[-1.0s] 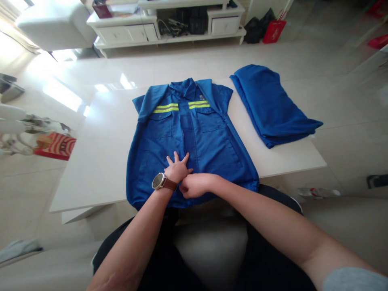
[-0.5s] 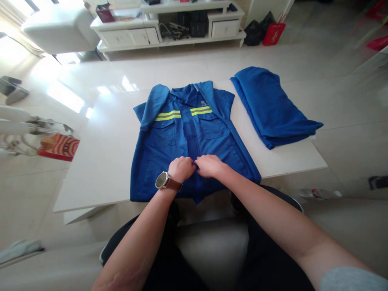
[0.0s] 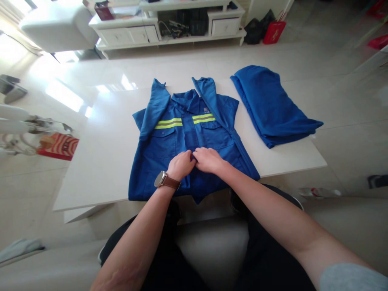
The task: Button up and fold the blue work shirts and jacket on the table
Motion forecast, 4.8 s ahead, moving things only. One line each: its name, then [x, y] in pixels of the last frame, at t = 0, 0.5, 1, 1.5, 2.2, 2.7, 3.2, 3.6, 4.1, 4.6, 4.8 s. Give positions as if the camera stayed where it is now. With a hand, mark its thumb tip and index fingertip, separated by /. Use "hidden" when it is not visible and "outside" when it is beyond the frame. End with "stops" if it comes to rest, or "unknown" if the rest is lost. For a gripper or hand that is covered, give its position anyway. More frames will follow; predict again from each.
blue work jacket with yellow reflective stripes: [190, 146] [192, 150] [193, 153] [196, 159] [198, 166] [198, 167] stops
left hand: [193, 159]/[192, 159] [193, 164]/[192, 166] [197, 165]/[195, 158] [200, 174]/[197, 171] [192, 166]/[193, 166] [187, 162]/[190, 149] [185, 160]/[186, 157] stops
right hand: [196, 162]/[195, 159] [198, 164]/[197, 165] [198, 163]/[197, 161] [200, 156]/[192, 147] [194, 153]/[193, 151] [192, 154]/[190, 149] [191, 153]/[188, 152] [190, 156]/[189, 153] [189, 157]/[186, 154] stops

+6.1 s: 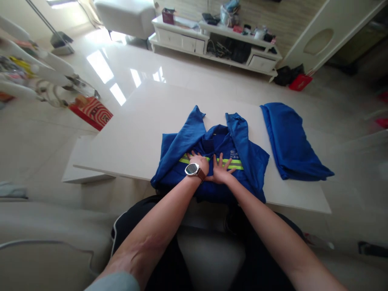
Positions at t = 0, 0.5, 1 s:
blue work jacket with yellow reflective stripes: [211, 165] [200, 157] [198, 147]
left hand: [205, 166]/[204, 159] [210, 169]/[210, 164] [222, 178]/[222, 170]
right hand: [201, 179]/[214, 155] [200, 158]/[209, 140] [193, 126]/[202, 113]

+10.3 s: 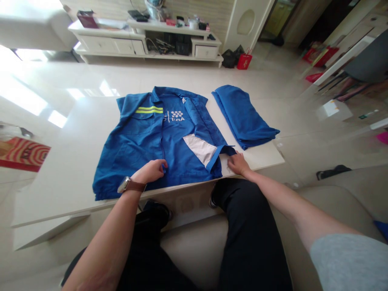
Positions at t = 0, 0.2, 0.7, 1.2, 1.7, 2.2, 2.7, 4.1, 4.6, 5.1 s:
left hand: [160, 173]/[166, 169] [157, 167]/[161, 164] [161, 176]/[169, 172] [162, 177]/[169, 173] [164, 178]/[169, 173] [165, 178]/[169, 172] [167, 177]/[169, 172] [156, 188]/[160, 184] [161, 191]/[163, 179] [154, 182]/[163, 180]
right hand: [228, 160]/[227, 155] [229, 160]/[227, 155] [228, 160]/[227, 156] [228, 160]/[227, 155] [228, 160]/[227, 155] [228, 160]/[227, 156] [228, 160]/[227, 156] [162, 186]/[162, 178] [171, 163]/[166, 162] [165, 163]/[164, 157]

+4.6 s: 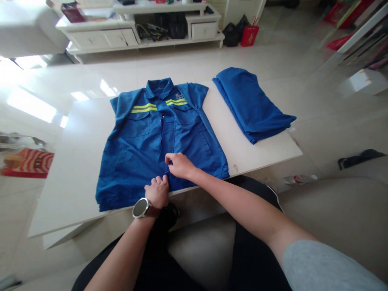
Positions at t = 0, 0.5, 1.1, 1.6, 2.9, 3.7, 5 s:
left hand: [164, 196]/[165, 182] [155, 187]/[165, 183] [163, 175]/[163, 174] [161, 173]/[161, 171] [165, 171]/[166, 170] [166, 169]/[168, 170] [167, 171]/[170, 171]
right hand: [171, 166]/[166, 166] [164, 167]/[163, 161] [162, 167]/[162, 165] [164, 168]/[166, 163] [163, 167]/[163, 163] [165, 161]/[163, 162] [165, 162]/[163, 164]

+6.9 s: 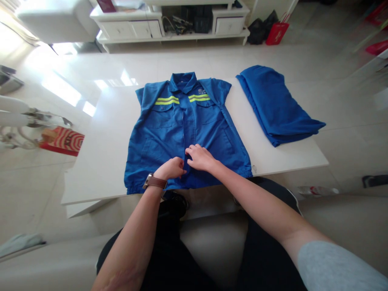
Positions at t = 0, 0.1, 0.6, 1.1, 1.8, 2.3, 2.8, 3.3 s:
blue work jacket with yellow reflective stripes: [187, 130] [185, 132] [182, 137] [182, 138] [183, 141] stops
left hand: [184, 172]/[183, 172] [183, 178]/[180, 178] [187, 166]/[184, 168] [186, 165]/[184, 169] [186, 164]/[186, 161] [185, 166]/[185, 166] [185, 166]/[186, 167] [187, 164]/[185, 166]

